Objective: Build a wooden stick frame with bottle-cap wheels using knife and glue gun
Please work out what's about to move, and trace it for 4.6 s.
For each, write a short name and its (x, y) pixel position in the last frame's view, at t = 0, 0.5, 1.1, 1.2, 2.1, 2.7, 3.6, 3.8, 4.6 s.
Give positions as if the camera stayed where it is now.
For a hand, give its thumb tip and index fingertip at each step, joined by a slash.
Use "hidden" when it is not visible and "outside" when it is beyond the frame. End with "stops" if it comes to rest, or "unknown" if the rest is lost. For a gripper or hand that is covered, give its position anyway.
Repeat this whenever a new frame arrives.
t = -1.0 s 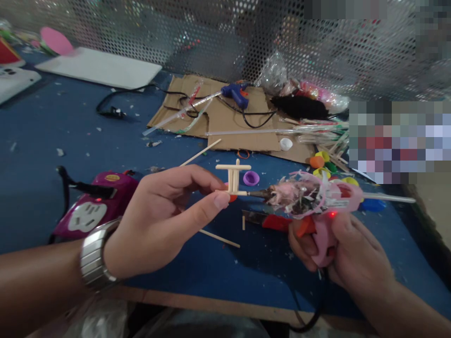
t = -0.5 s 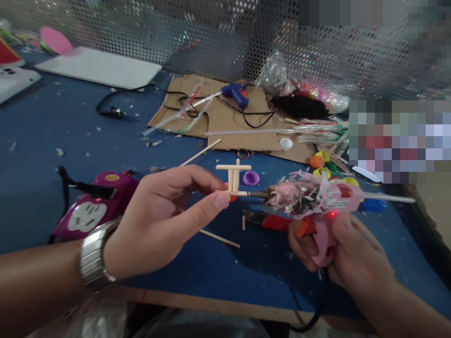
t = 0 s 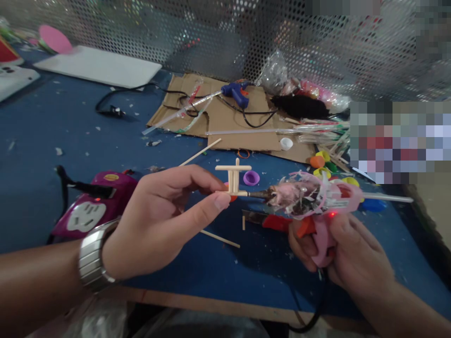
left hand: (239, 195)/(227, 201) (242, 199)/(226, 202) (240, 200)/(226, 202) (243, 202)/(227, 202) (243, 200)/(225, 200) (239, 201)/(226, 203) (240, 199)/(229, 201) (236, 198)/(231, 202) (241, 209)/(238, 215)
right hand: (337, 215)/(312, 239) (333, 215)/(313, 245) (328, 214)/(312, 249) (328, 214)/(312, 249) (340, 212)/(318, 248) (329, 216)/(317, 240) (344, 213)/(316, 248) (348, 214)/(318, 251) (346, 223)/(318, 253)

